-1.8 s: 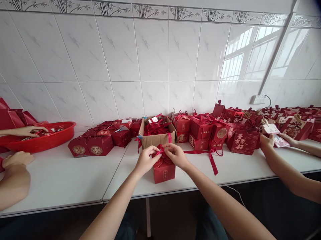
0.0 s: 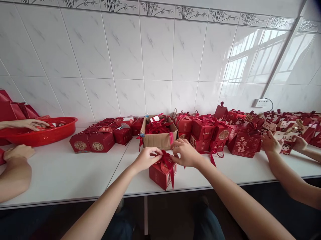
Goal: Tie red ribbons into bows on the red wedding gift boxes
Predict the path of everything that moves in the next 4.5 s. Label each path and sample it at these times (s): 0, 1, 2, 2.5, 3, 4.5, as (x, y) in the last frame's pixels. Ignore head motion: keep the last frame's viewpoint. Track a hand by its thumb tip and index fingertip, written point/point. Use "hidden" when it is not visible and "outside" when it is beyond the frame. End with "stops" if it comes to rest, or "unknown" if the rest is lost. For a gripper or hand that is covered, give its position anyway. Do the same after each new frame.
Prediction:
red satin ribbon bow: (167, 161) (166, 159) (164, 162) (163, 161) (164, 161) (159, 160)
left hand: (163, 156)/(164, 157) (160, 156)/(162, 157) (161, 157)/(156, 161) (165, 160)/(158, 159) (166, 162)/(161, 158) (164, 160)/(162, 155)
right hand: (171, 157)/(175, 160) (168, 152)/(165, 152) (173, 160)/(161, 165) (172, 156)/(167, 158) (173, 157)/(167, 155) (175, 160)/(162, 160)

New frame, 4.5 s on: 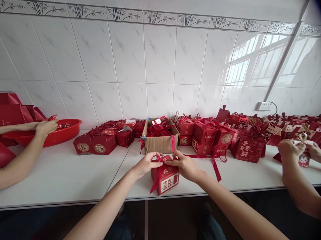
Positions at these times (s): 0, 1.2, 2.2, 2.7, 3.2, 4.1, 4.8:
red gift box with double-happiness label: (166, 177) (164, 177) (164, 178) (163, 175) (194, 136) (188, 146) (188, 146)
red satin ribbon bow: (161, 163) (165, 163) (165, 163) (163, 164) (197, 126) (188, 139) (188, 139)
long red satin ribbon: (213, 159) (213, 159) (213, 159) (213, 159) (213, 159) (213, 159) (202, 156)
left hand: (166, 163)/(164, 158) (168, 160)/(164, 162) (159, 157)/(158, 153) (149, 167)/(148, 163) (148, 167)/(148, 164) (148, 167)/(148, 164) (112, 143)/(99, 139)
right hand: (176, 163)/(164, 163) (173, 156)/(168, 154) (179, 156)/(177, 154) (170, 187)/(173, 152) (189, 141)/(211, 133) (181, 163)/(181, 161) (186, 180)/(183, 173)

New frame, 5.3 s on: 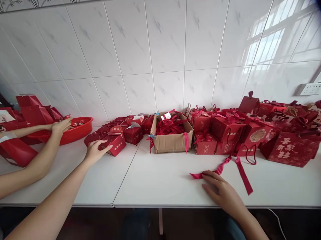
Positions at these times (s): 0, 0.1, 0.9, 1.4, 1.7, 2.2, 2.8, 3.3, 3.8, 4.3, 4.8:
red gift box with gold lettering: (114, 143) (115, 146) (164, 168) stops
long red satin ribbon: (226, 161) (227, 161) (229, 163) (201, 191) (204, 195) (212, 201) (214, 198) (217, 200) (214, 201) (213, 167) (192, 152)
left hand: (114, 144)/(108, 142) (113, 145)/(108, 142) (147, 188)/(145, 176) (175, 218)/(173, 227) (179, 212)/(178, 225) (175, 210)/(177, 211) (178, 206)/(176, 210) (184, 218)/(185, 224) (193, 232)/(193, 239) (165, 185)/(168, 187) (164, 157)/(165, 154)
right hand: (205, 184)/(201, 177) (205, 184)/(202, 177) (209, 183)/(210, 189) (186, 216)/(185, 222) (192, 219)/(190, 211) outside/(172, 204) (184, 221)/(181, 201) (185, 221)/(184, 213) (191, 223)/(189, 228) (197, 160)/(198, 174) (172, 146)/(181, 157)

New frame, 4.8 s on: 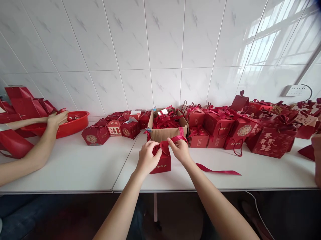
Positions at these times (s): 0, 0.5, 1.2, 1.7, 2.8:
red gift box with gold lettering: (161, 159) (163, 159) (161, 159) (162, 159) (165, 166)
long red satin ribbon: (184, 140) (184, 142) (179, 158) (173, 149) (156, 147)
left hand: (160, 149)/(161, 146) (162, 147)/(163, 148) (165, 127)/(164, 129) (161, 149)/(157, 145) (151, 149)/(147, 146)
right hand: (168, 139)/(175, 149) (168, 142)/(173, 152) (167, 128)/(164, 133) (181, 106)/(179, 110) (157, 147)/(157, 153)

